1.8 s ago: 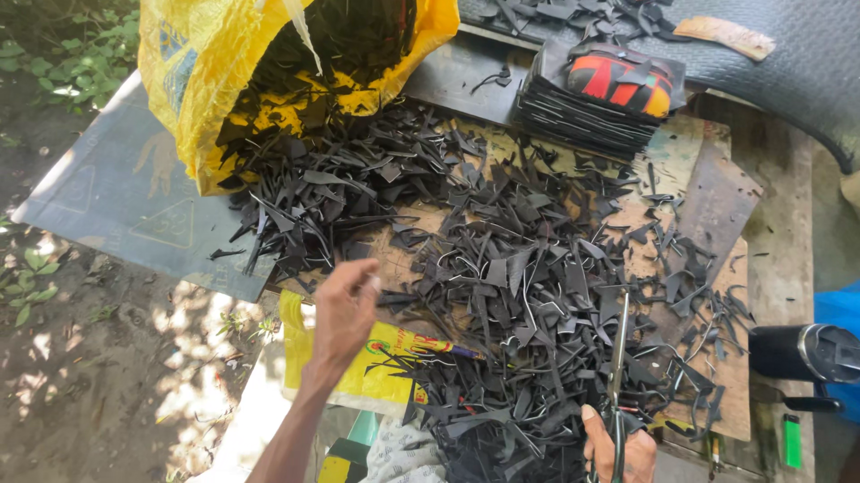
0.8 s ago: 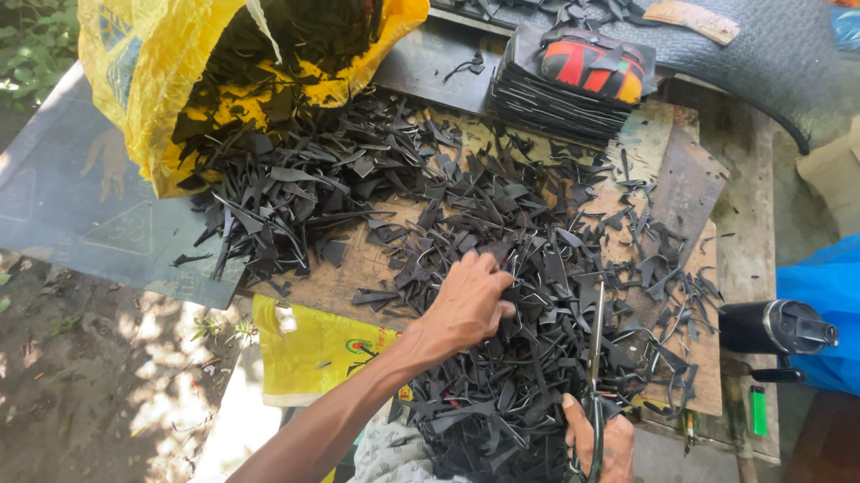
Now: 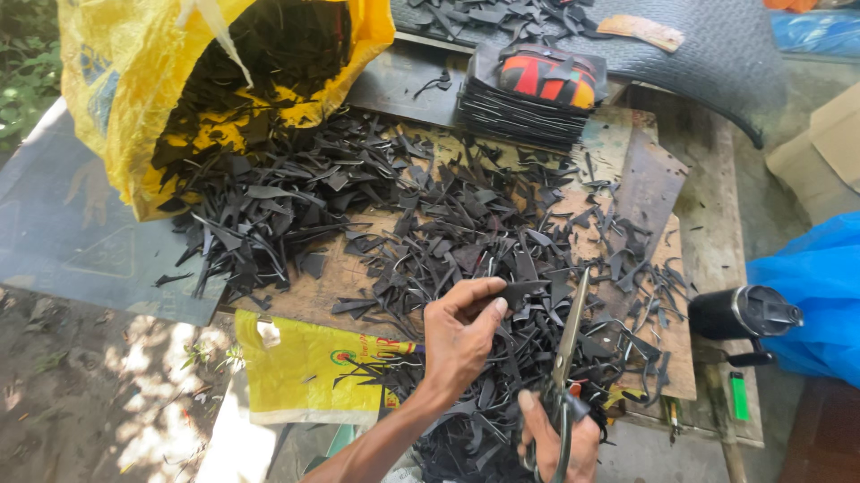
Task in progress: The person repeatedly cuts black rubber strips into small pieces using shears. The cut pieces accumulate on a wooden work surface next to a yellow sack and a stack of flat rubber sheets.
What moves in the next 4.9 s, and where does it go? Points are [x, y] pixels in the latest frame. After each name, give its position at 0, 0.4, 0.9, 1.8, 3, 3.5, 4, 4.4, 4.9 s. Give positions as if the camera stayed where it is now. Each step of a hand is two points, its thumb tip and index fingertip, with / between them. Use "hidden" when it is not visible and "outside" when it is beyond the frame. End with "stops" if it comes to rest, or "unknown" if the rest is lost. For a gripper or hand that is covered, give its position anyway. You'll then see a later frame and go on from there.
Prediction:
large metal shears with dark handles: [560, 376] [595, 303] [583, 290] [534, 355] [581, 353] [576, 311] [539, 370] stops
tapered black rubber scrap: [516, 291] [539, 310] [538, 309] [529, 279] [522, 290] [523, 307] [519, 285] [519, 291] [522, 294]
left hand: [503, 304]/[503, 285] [517, 322]/[510, 311] [524, 332]/[523, 313] [527, 292]/[525, 268] [518, 308]/[515, 269] [519, 320]/[517, 285] [518, 301]/[519, 271] [518, 306]/[519, 277] [523, 312]/[524, 281]
right hand: [526, 395]/[528, 402] [547, 330]/[546, 328] [547, 329]/[546, 326] [494, 381]/[506, 372] [547, 372]/[538, 391] [531, 340]/[530, 340] [510, 403]/[515, 392] [499, 405]/[511, 392] [508, 394]/[511, 399]

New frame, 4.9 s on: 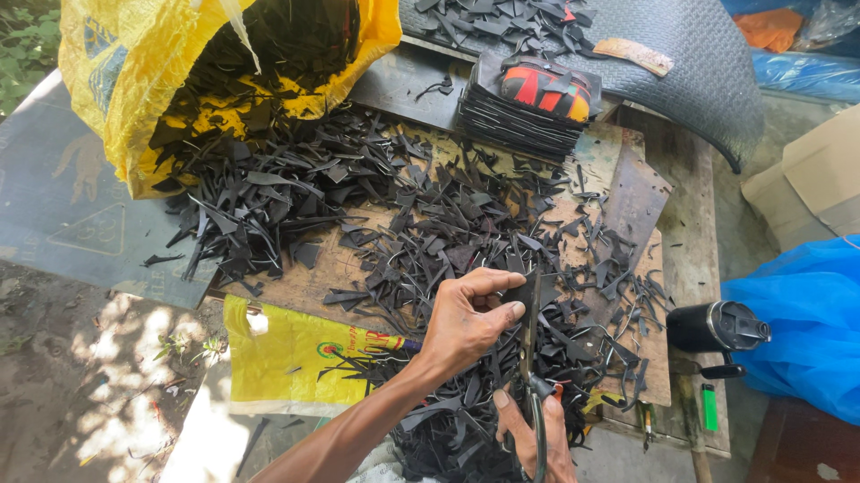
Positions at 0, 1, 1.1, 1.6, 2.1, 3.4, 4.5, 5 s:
large metal shears with dark handles: [528, 368] [526, 377] [527, 379] [526, 381] [556, 382] [563, 330] [535, 373] [523, 360]
squarish black rubber scrap: hidden hidden hidden hidden hidden [511, 281] [506, 247] [526, 272]
left hand: [521, 311]/[523, 281] [523, 322]/[529, 297] [523, 323]/[529, 298] [527, 327]/[525, 290] [476, 351]/[498, 339] [486, 287]/[489, 267] [510, 258]/[507, 251] [524, 283]/[514, 284]
right hand: [499, 392]/[501, 397] [499, 397]/[498, 410] [501, 397]/[499, 414] [500, 399]/[502, 425] [530, 404]/[532, 426] [534, 349]/[522, 360] [499, 407]/[495, 395] [489, 408]/[502, 375]

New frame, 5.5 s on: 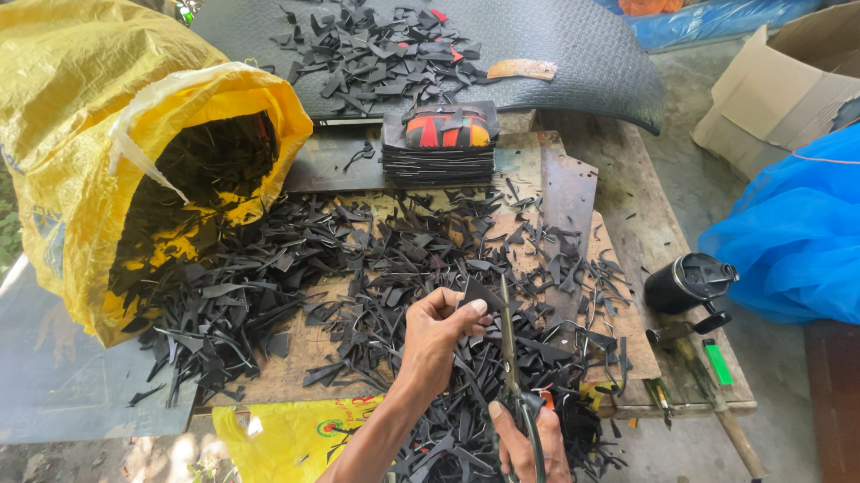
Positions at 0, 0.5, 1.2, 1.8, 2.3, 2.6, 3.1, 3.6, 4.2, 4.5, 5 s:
large metal shears with dark handles: [513, 382] [521, 371] [495, 379] [485, 378] [494, 375] [500, 380] [504, 377] [531, 323] [538, 324] stops
squarish black rubber scrap: [482, 298] [473, 305] [443, 290] [433, 291] [437, 293] [443, 295] [448, 297] [423, 308] [430, 309] stops
left hand: [478, 307]/[473, 307] [475, 313]/[468, 291] [444, 304]/[434, 276] [439, 305]/[427, 280] [442, 308]/[431, 281] [446, 310]/[435, 282] [448, 311]/[438, 286] [427, 318]/[415, 307] [431, 320]/[417, 299] [430, 322]/[422, 305] [431, 322]/[424, 309]
right hand: [493, 410]/[496, 423] [501, 397]/[506, 414] [474, 421]/[486, 409] [477, 424]/[464, 398] [474, 414]/[483, 410] [482, 406]/[489, 416] [483, 404]/[493, 421] [509, 345]/[516, 362] [516, 348]/[523, 366] stops

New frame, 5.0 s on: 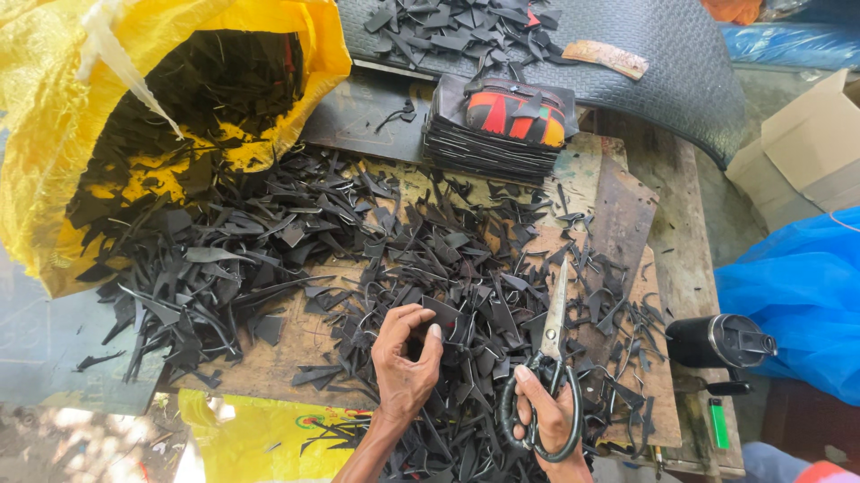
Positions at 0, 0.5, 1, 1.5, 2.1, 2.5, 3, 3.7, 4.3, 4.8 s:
large metal shears with dark handles: [551, 349] [551, 354] [494, 393] [468, 404] [476, 411] [481, 420] [483, 426] [481, 435] [492, 417] [479, 414]
squarish black rubber scrap: [439, 317] [433, 314] [401, 300] [408, 336] [425, 352] [436, 355] [442, 356] [443, 362] [449, 360] [425, 331]
left hand: [434, 329]/[430, 314] [426, 316]/[420, 298] [406, 315]/[399, 294] [421, 347]/[423, 313] [438, 368]/[437, 331] [448, 370]/[448, 332] [454, 371]/[455, 334] [455, 379]/[453, 343] [453, 383]/[437, 332] [422, 348]/[411, 308]
right hand: [521, 371]/[522, 390] [520, 374]/[519, 391] [467, 439]/[479, 432] [435, 466]/[452, 427] [438, 460]/[455, 436] [457, 453]/[459, 452] [465, 457]/[462, 464] [456, 462]/[460, 479] [469, 443]/[474, 466] [451, 441]/[461, 449]

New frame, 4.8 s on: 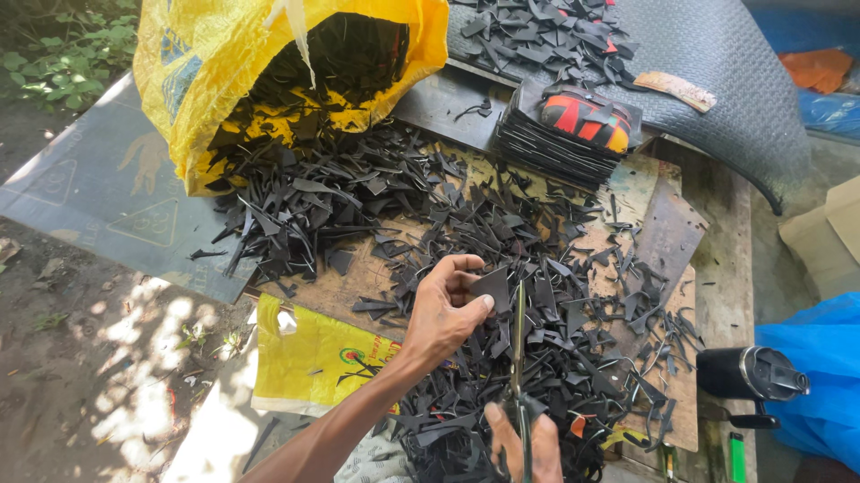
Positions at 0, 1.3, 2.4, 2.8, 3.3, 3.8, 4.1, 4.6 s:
large metal shears with dark handles: [517, 386] [517, 384] [523, 392] [590, 362] [593, 372] [587, 380] [587, 373] [533, 386]
squarish black rubber scrap: [490, 288] [506, 298] [514, 322] hidden hidden hidden hidden hidden
narrow black rubber strip: hidden hidden hidden hidden hidden [536, 299] [520, 289] [555, 296]
left hand: [487, 301]/[481, 269] [508, 315]/[507, 289] [516, 340]/[518, 305] [477, 360]/[496, 350] [542, 383]/[570, 298] [527, 305]/[534, 296] [524, 292]/[518, 285] [540, 296]/[531, 295]
right hand: [489, 402]/[494, 416] [488, 405]/[489, 409] [493, 422]/[503, 408] [566, 373]/[564, 399] [566, 383]/[559, 407] [559, 386]/[553, 415] [560, 383]/[554, 412] [503, 419]/[511, 407]

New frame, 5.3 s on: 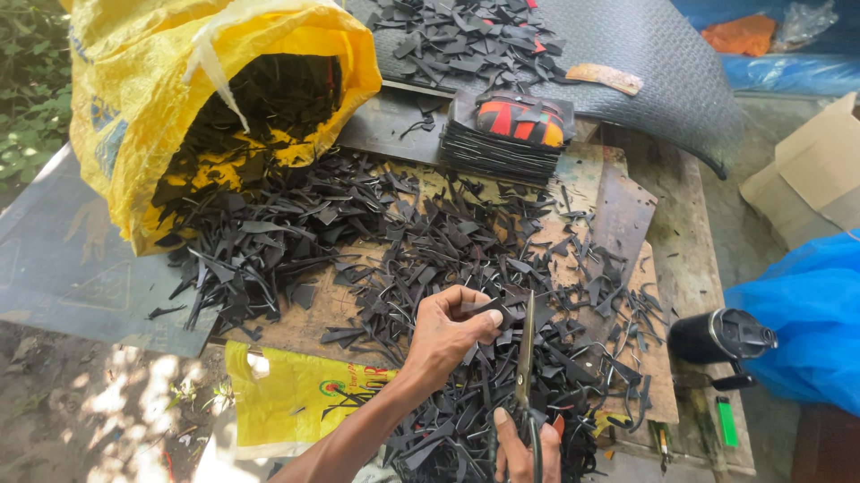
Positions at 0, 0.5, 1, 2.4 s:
large metal shears with dark handles: [523, 392] [496, 397] [497, 390] [502, 407]
narrow black rubber strip: [486, 309] [458, 299] [468, 315] [488, 337]
left hand: [497, 315]/[489, 313] [451, 309]/[449, 285] [463, 315]/[461, 313] [482, 342]/[477, 340]
right hand: [500, 420]/[503, 422] [473, 417]/[479, 431] [470, 426]/[478, 413] [487, 428]/[492, 425]

